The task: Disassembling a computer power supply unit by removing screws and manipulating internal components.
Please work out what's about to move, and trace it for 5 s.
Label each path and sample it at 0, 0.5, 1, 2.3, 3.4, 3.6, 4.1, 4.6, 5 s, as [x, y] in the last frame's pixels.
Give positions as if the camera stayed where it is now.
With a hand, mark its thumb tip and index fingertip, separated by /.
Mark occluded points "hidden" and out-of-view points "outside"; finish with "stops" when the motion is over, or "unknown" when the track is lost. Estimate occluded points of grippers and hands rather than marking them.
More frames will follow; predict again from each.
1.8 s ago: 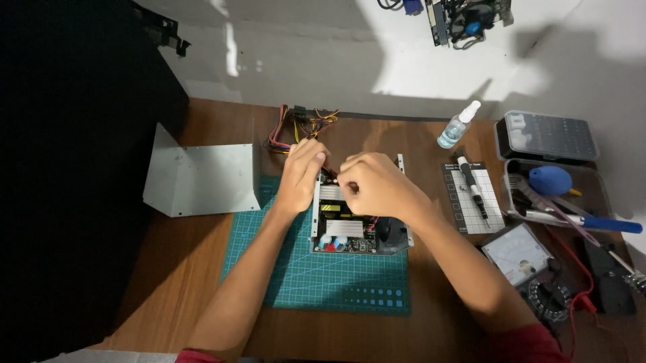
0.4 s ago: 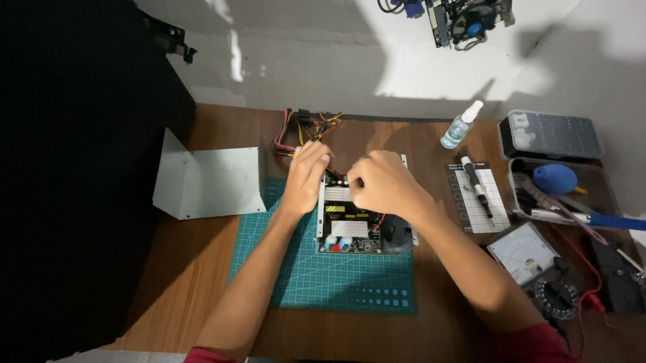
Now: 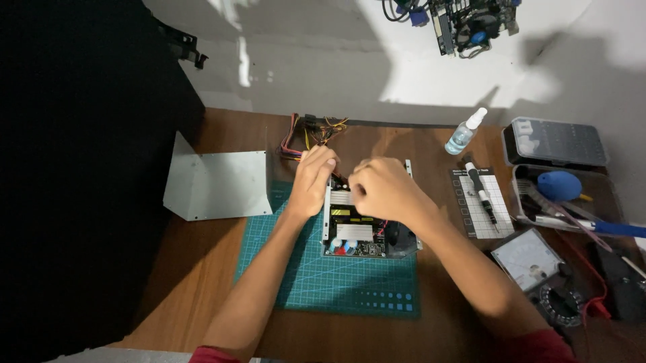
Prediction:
right hand: [365, 190]/[371, 200] [343, 195]/[341, 201] [352, 211]/[350, 212] [337, 190]/[338, 180] [341, 190]/[343, 187] [340, 191]/[339, 180] [338, 189]/[339, 183] [343, 190]/[345, 187] [349, 187]/[351, 187]

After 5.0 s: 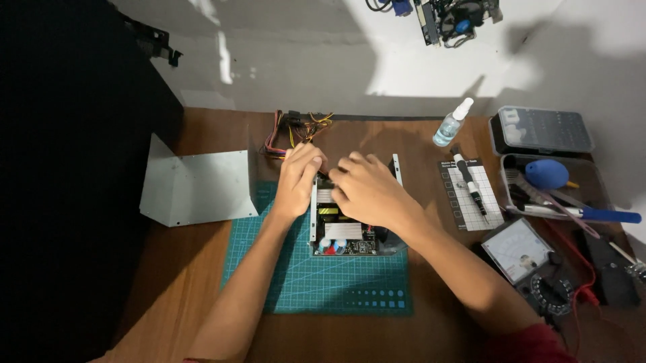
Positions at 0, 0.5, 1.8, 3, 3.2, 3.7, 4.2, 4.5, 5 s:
right hand: [335, 185]/[337, 184] [338, 184]/[343, 189] [332, 188]/[328, 187] [329, 205]/[325, 190] [328, 203]/[329, 190] [337, 204]/[325, 182] [327, 198]/[326, 193] [318, 202]/[323, 206] [329, 201]/[321, 197]

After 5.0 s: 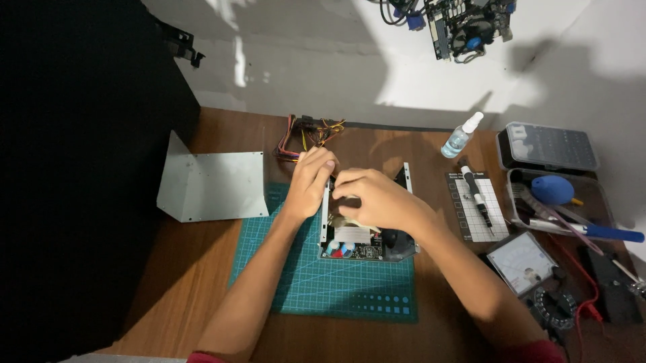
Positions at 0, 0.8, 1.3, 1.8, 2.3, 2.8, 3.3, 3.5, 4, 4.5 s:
right hand: [340, 206]/[333, 202] [339, 198]/[343, 202] [340, 196]/[346, 203] [340, 205]/[337, 201] [342, 202]/[340, 208] [340, 200]/[338, 207] [333, 207]/[342, 212] [337, 207]/[343, 211] [357, 211]/[369, 205] [368, 208]/[380, 206]

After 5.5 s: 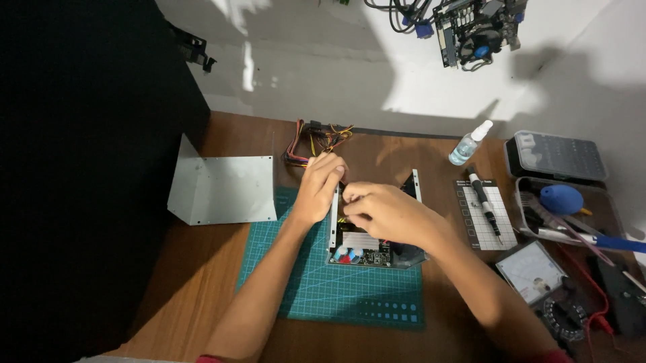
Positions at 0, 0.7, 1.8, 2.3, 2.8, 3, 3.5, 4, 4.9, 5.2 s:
small pale yellow cleaning cloth: [351, 213] [352, 206] [364, 212] [368, 219] [370, 220] [371, 223] [373, 223] [355, 211] stops
right hand: [353, 216]/[354, 224] [378, 233]/[357, 222] [381, 225]/[385, 228] [379, 226]/[370, 223] [391, 233]/[390, 235] [386, 232]/[392, 235] [387, 230]/[388, 232] [354, 208]/[355, 208] [355, 207]/[354, 211] [354, 200]/[346, 200]

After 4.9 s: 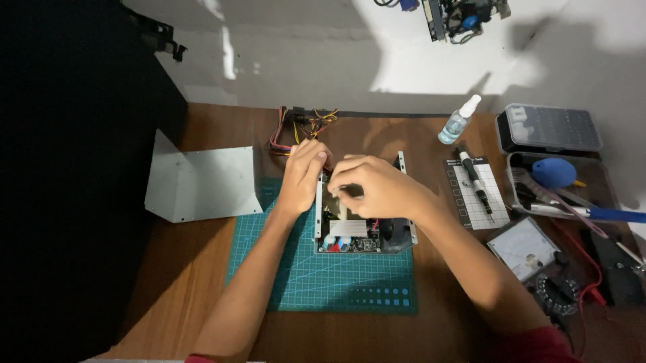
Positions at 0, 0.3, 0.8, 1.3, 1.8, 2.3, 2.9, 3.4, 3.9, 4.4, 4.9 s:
small pale yellow cleaning cloth: [340, 204] [339, 201] [350, 205] [354, 207] [341, 179] [339, 190] [335, 190] [337, 198] [334, 190] [339, 184] [336, 195]
right hand: [339, 195]/[339, 199] [338, 187]/[330, 188] [342, 187]/[358, 197] [330, 185]/[365, 202] [343, 169]/[332, 171] [339, 189]/[334, 192] [351, 187]/[347, 193] [341, 199]/[334, 203] [338, 191]/[333, 191] [355, 169]/[343, 176] [336, 200]/[338, 197]

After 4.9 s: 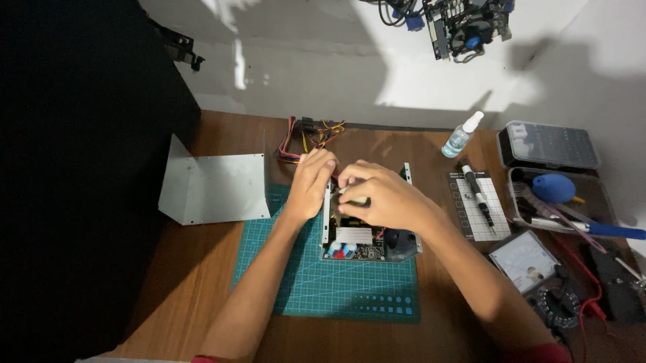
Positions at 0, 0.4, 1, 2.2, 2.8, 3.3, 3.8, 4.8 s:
right hand: [343, 208]/[345, 204] [345, 202]/[345, 205] [340, 208]/[343, 205] [356, 202]/[348, 201] [355, 203]/[343, 199] [353, 202]/[346, 201] [353, 203]/[346, 206] [357, 206]/[340, 211]

